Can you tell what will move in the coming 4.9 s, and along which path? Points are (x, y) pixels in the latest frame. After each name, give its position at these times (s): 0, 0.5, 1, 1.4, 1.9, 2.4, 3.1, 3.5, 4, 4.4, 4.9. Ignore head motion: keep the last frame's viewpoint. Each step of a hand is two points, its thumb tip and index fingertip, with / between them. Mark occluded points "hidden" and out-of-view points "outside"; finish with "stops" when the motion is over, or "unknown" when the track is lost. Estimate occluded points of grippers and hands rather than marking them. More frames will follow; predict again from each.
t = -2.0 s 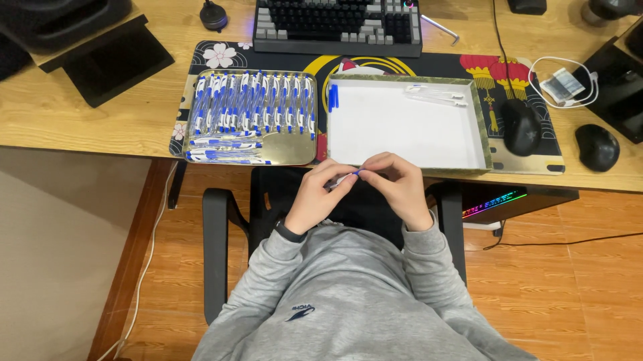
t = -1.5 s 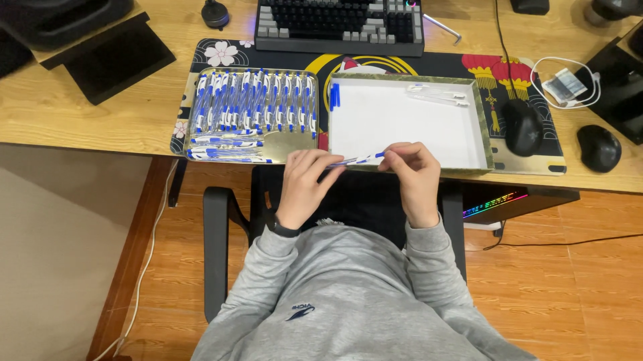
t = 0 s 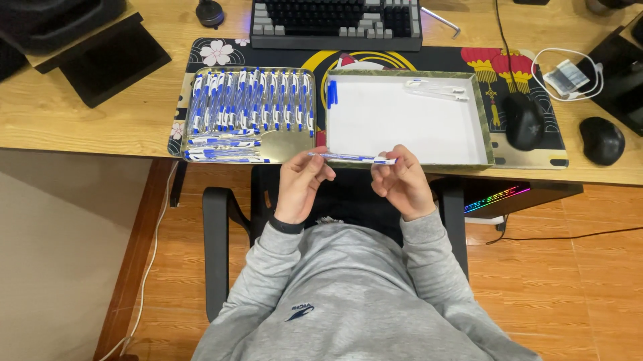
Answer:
blue and white retractable pen: (352, 157) (376, 157) (380, 158) (371, 159) (363, 162) (378, 161) (365, 161) (347, 166) (320, 165) (249, 112) (259, 92)
left hand: (320, 157)/(325, 147) (352, 172)/(351, 160) (350, 170)/(351, 160) (338, 163)/(339, 153) (334, 167)/(339, 157) (356, 175)/(355, 164) (342, 165)/(340, 153) (340, 165)/(337, 153) (328, 166)/(318, 159) (255, 115)/(253, 100) (259, 105)/(267, 99)
right hand: (398, 159)/(389, 158) (383, 153)/(364, 150) (384, 152)/(363, 155) (440, 153)/(384, 151) (417, 151)/(390, 159) (395, 152)/(375, 153) (420, 151)/(389, 157) (382, 174)/(367, 177) (400, 171)/(367, 158) (396, 165)/(372, 164) (388, 168)/(369, 168)

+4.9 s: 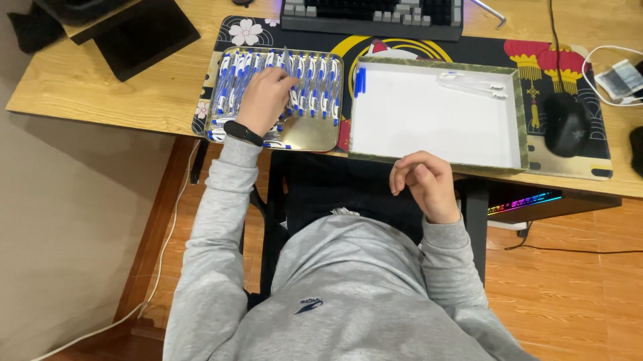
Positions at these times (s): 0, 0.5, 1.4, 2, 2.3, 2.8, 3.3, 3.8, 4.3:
clear pen barrel with white clip: (475, 90) (475, 90) (468, 104) (416, 149) (416, 166) (374, 158) (362, 170) stops
left hand: (285, 89)/(294, 84) (297, 102)/(312, 94) (352, 158)/(367, 156) (381, 171)/(380, 145) (379, 174)/(381, 156) (352, 152)/(352, 145) (357, 152)/(362, 145) stops
right hand: (416, 165)/(396, 164) (441, 140)/(428, 137) (481, 111)/(487, 102) (405, 159)/(409, 144) (403, 175)/(404, 162) (411, 143)/(401, 134) (372, 151)/(371, 139) (362, 153)/(358, 145) (358, 150)/(360, 139)

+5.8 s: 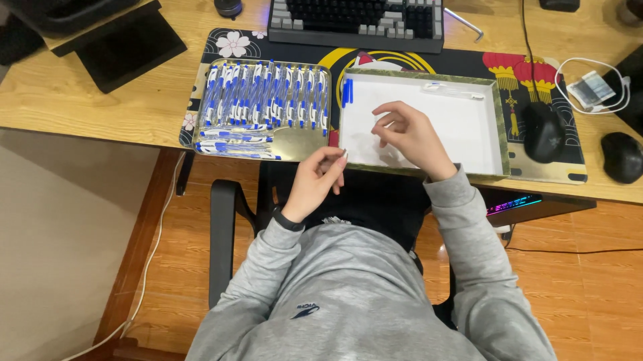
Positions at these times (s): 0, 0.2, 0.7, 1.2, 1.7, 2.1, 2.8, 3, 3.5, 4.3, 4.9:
clear pen barrel with white clip: (336, 162) (341, 165) (339, 169) (337, 166) (342, 165) (336, 158) (329, 153) (333, 153) (336, 153) (330, 151) (355, 179)
left hand: (342, 161)/(345, 156) (350, 168)/(349, 157) (354, 172)/(351, 159) (352, 169)/(348, 157) (354, 169)/(350, 156) (342, 162)/(343, 149) (331, 155)/(339, 142) (336, 157)/(343, 144) (337, 157)/(344, 141) (333, 155)/(337, 137) (355, 167)/(361, 153)
right hand: (376, 134)/(373, 110) (378, 144)/(376, 124) (357, 168)/(355, 157) (353, 163)/(354, 154) (375, 165)/(373, 146) (527, 107)/(516, 111) (531, 135)/(554, 115) (530, 139)/(552, 119) (527, 131)/(544, 116) (523, 133)/(542, 116) (455, 169)/(454, 167)

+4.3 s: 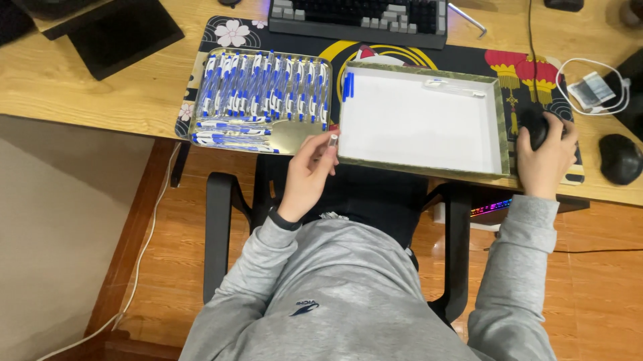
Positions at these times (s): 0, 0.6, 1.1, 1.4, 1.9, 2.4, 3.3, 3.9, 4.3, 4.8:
clear pen barrel with white clip: (332, 146) (355, 175) (335, 155) (305, 134) (345, 168) (355, 182) (351, 177) (353, 173) (358, 174) (351, 169)
thin blue ink refill: hidden hidden (455, 167) (452, 165) (446, 152) (388, 183) (396, 160) (406, 154) (413, 153) (392, 157)
left hand: (334, 150)/(339, 132) (356, 163)/(362, 149) (324, 140)/(321, 115) (287, 120)/(277, 97) (354, 163)/(362, 165) (373, 181)/(378, 180) (368, 175)/(371, 168) (364, 177)/(370, 159) (363, 179)/(372, 160) (361, 171)/(368, 161)
right hand: (524, 132)/(544, 116) (456, 166)/(454, 164) (470, 172)/(465, 172) (466, 169)/(467, 172) (458, 157)/(457, 155) (402, 187)/(397, 181) (412, 151)/(426, 133) (428, 147)/(445, 142) (438, 141)/(454, 136) (420, 143)/(422, 148)

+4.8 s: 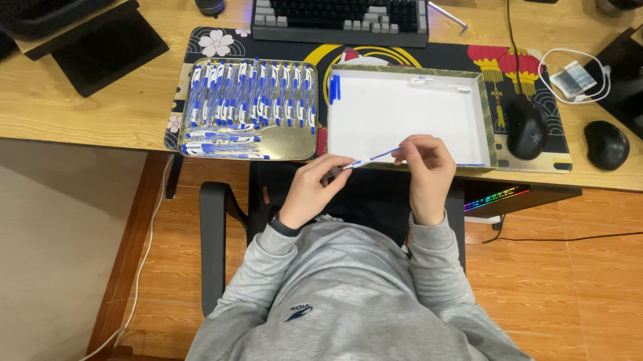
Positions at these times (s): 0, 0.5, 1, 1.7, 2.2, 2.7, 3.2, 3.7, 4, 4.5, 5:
clear pen barrel with white clip: (340, 170) (343, 163) (337, 159) (331, 162) (346, 186) (339, 182) (338, 180) (337, 179) (338, 179) (340, 181) (343, 179)
blue plastic pen plunger: (338, 87) (338, 87) (344, 87) (372, 115) (394, 160) (375, 168) (370, 170) (366, 170) (365, 172) (358, 176) hidden
left hand: (350, 172)/(356, 162) (347, 168)/(354, 156) (343, 164)/(346, 144) (340, 164)/(347, 139) (361, 184)/(364, 173) (359, 180)/(361, 170) (358, 178)/(362, 170) (356, 176)/(359, 168) (357, 177)/(359, 169) (360, 182)/(361, 161) (363, 185)/(362, 160)
right hand: (407, 142)/(408, 146) (343, 116)/(336, 104) (352, 95)/(345, 92) (377, 118)/(365, 106) (402, 158)/(406, 151) (384, 164)/(389, 157) (381, 172)/(384, 164) (381, 166)/(380, 163) (378, 170)/(375, 166) (363, 179)/(361, 173) (367, 176)/(364, 171)

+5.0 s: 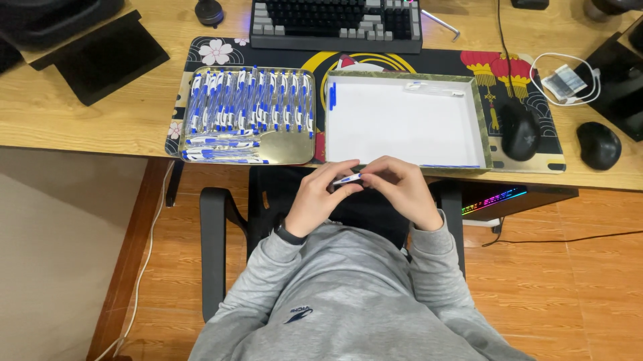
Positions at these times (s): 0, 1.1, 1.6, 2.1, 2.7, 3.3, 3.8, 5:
clear pen barrel with white clip: (341, 182) (349, 168) (349, 171) (349, 170) (350, 170) (347, 175) (345, 165) (340, 156)
left hand: (360, 187)/(359, 163) (348, 173)/(355, 162) (345, 173)/(355, 167) (345, 171)/(355, 166) (349, 174)/(355, 164) (353, 179)/(357, 166) (346, 170)/(350, 162) (338, 160)/(343, 153)
right hand: (364, 178)/(361, 173) (386, 156)/(358, 150) (388, 155)/(356, 155) (392, 152)/(355, 158) (384, 156)/(356, 158) (375, 169)/(355, 167) (421, 140)/(419, 146) (345, 161)/(333, 145)

